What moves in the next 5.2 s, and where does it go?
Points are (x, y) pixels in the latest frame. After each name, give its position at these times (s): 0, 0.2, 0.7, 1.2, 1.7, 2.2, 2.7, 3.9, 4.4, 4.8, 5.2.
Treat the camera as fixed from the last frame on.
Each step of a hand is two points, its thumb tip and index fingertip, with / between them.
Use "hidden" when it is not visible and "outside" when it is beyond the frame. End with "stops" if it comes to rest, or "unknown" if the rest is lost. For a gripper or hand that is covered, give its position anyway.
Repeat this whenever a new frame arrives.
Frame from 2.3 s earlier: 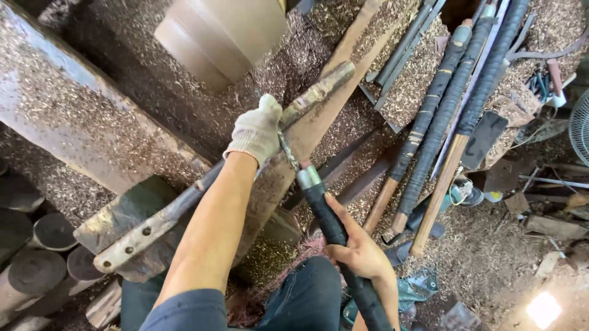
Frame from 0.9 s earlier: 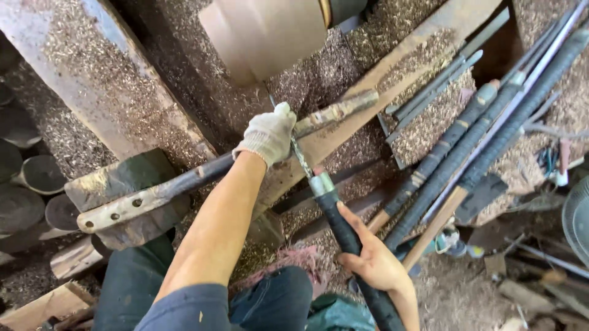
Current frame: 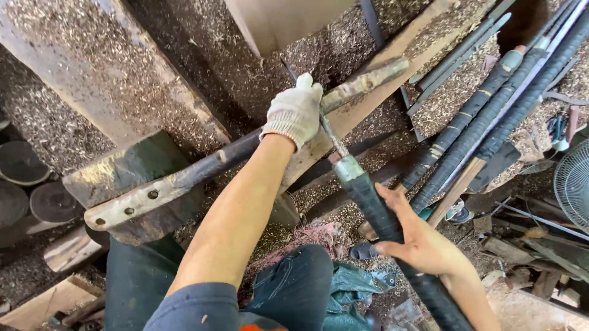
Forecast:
long turning chisel with black wrapped handle and pale green ferrule: (353, 179) (349, 179) (345, 181) (351, 180) (338, 188) (337, 186) (357, 177) (336, 187) (345, 181) (358, 168) (364, 167)
left hand: (310, 105)/(313, 94) (307, 107)/(311, 97) (311, 98)/(306, 85) (308, 111)/(306, 91) (318, 94)/(311, 87) (311, 100)/(309, 90) (312, 111)/(306, 91) (309, 123)/(315, 104) (314, 121)/(314, 102) (312, 115)/(310, 101) (312, 119)/(305, 105)
right hand: (376, 250)/(377, 186) (369, 249)/(365, 181) (368, 247)/(360, 187) (379, 247)/(366, 188) (347, 259)/(347, 201) (346, 256)/(344, 199) (389, 244)/(370, 189) (343, 259)/(344, 205) (363, 249)/(353, 200) (390, 238)/(371, 190) (401, 233)/(377, 187)

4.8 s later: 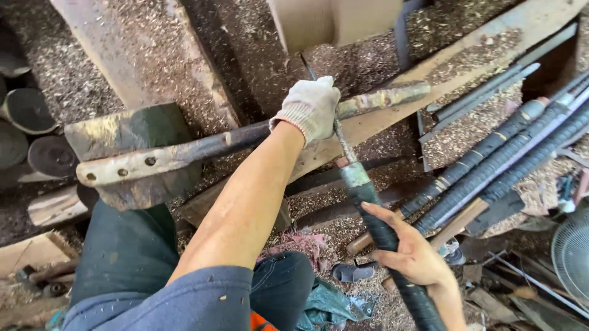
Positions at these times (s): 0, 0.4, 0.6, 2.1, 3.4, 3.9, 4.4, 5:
long turning chisel with black wrapped handle and pale green ferrule: (359, 184) (366, 184) (359, 189) (483, 178) (460, 205) stops
long tool rest bar with three holes: (248, 136) (248, 136) (248, 136) (296, 102) hidden hidden (315, 42) (315, 69)
green angle grinder: hidden hidden hidden (488, 288) (413, 222) (398, 220) (385, 218) (410, 212)
left hand: (325, 120)/(326, 106) (324, 123)/(321, 109) (325, 126)/(323, 109) (310, 122)/(310, 101) unknown
right hand: (377, 260)/(367, 207) (389, 256)/(374, 206) (377, 264)/(367, 213) (483, 210)/(523, 183) (377, 219)/(390, 224) (411, 221)/(411, 216) (386, 236)/(386, 235) (381, 219)/(399, 219)

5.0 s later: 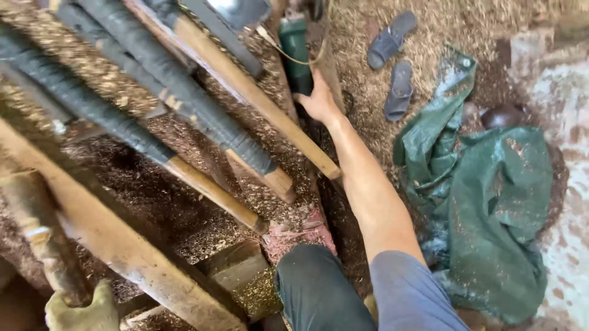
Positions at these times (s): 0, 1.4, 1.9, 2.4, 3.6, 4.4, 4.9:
long turning chisel with black wrapped handle and pale green ferrule: (179, 83) hidden (232, 230) (203, 225) (122, 161) (149, 186) (163, 192)
long tool rest bar with three holes: (48, 244) (144, 257) (144, 257) (151, 256) (136, 253) stops
left hand: (105, 287)/(82, 293) (48, 256)/outside (11, 251)/outside (152, 286)/(144, 280) (81, 164)/(82, 151) (96, 159)/(89, 139) (108, 165)/(93, 137)
right hand: (296, 95)/(308, 59) outside/(285, 247) (262, 292)/(255, 210) (252, 270)/(209, 197) (158, 186)/(118, 143) (187, 234)/(160, 191) (207, 235)/(178, 199)

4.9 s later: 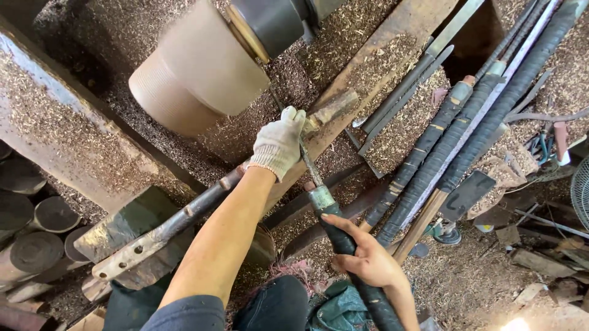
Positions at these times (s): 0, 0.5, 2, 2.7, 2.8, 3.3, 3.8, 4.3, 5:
long turning chisel with black wrapped handle and pale green ferrule: (328, 210) (346, 194) (333, 204) (337, 204) (342, 201) (355, 193) (351, 196) (339, 206) (323, 212)
left hand: (290, 137)/(302, 115) (294, 130)/(288, 128) (298, 128)/(295, 123) (294, 134)/(296, 125) (296, 130)/(294, 126) (295, 133)/(295, 129) (299, 127)/(294, 130) (294, 137)/(294, 128) (298, 127)/(291, 125)
right hand: (337, 263)/(325, 218) (377, 244)/(343, 204) (347, 259)/(334, 219) (359, 257)/(337, 218) (367, 252)/(342, 216) (388, 242)/(356, 208) (378, 246)/(351, 212) (356, 259)/(337, 220) (332, 264)/(324, 228)

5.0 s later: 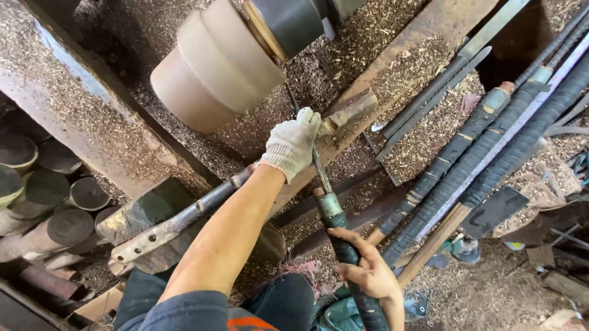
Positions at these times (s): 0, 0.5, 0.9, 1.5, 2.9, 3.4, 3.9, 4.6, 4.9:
long turning chisel with black wrapped handle and pale green ferrule: (333, 217) (356, 207) (366, 202) (361, 203) (340, 211) (360, 201) (363, 198) (347, 208) (340, 212)
left hand: (314, 126)/(308, 124) (313, 132)/(311, 131) (309, 137)/(309, 132) (312, 131)/(311, 130) (308, 133)/(312, 118) (310, 135)/(312, 126) (311, 134)/(313, 128) (311, 129)/(309, 120) (305, 141)/(312, 122)
right hand: (338, 271)/(333, 233) (373, 262)/(352, 222) (392, 258)/(363, 220) (381, 262)/(359, 224) (350, 268)/(341, 231) (382, 257)/(359, 221) (385, 254)/(360, 219) (365, 267)/(350, 227) (354, 271)/(344, 232)

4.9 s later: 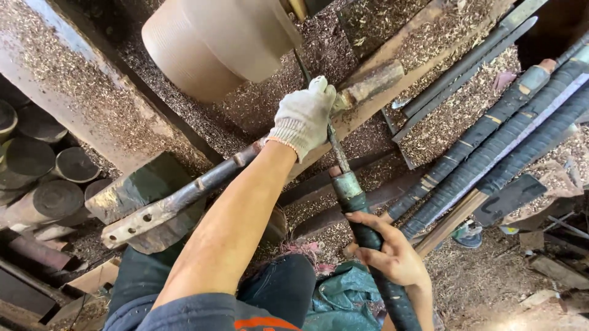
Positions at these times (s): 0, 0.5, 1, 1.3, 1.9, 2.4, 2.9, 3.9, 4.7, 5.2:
long turning chisel with black wrapped handle and pale green ferrule: (351, 197) (346, 198) (354, 197) (366, 191) (373, 190) (358, 195) (347, 197) (365, 191) (364, 190) (355, 193)
left hand: (316, 120)/(325, 98) (324, 107)/(326, 93) (324, 108)/(327, 95) (327, 106)/(325, 100) (323, 112)/(323, 102) (315, 121)/(322, 100) (321, 112)/(324, 94) stops
right hand: (363, 257)/(352, 217) (353, 256)/(344, 217) (370, 254)/(355, 215) (388, 249)/(364, 209) (392, 246)/(371, 210) (377, 254)/(359, 214) (358, 255)/(346, 218) (386, 248)/(363, 210) (384, 248)/(361, 210) (361, 252)/(353, 217)

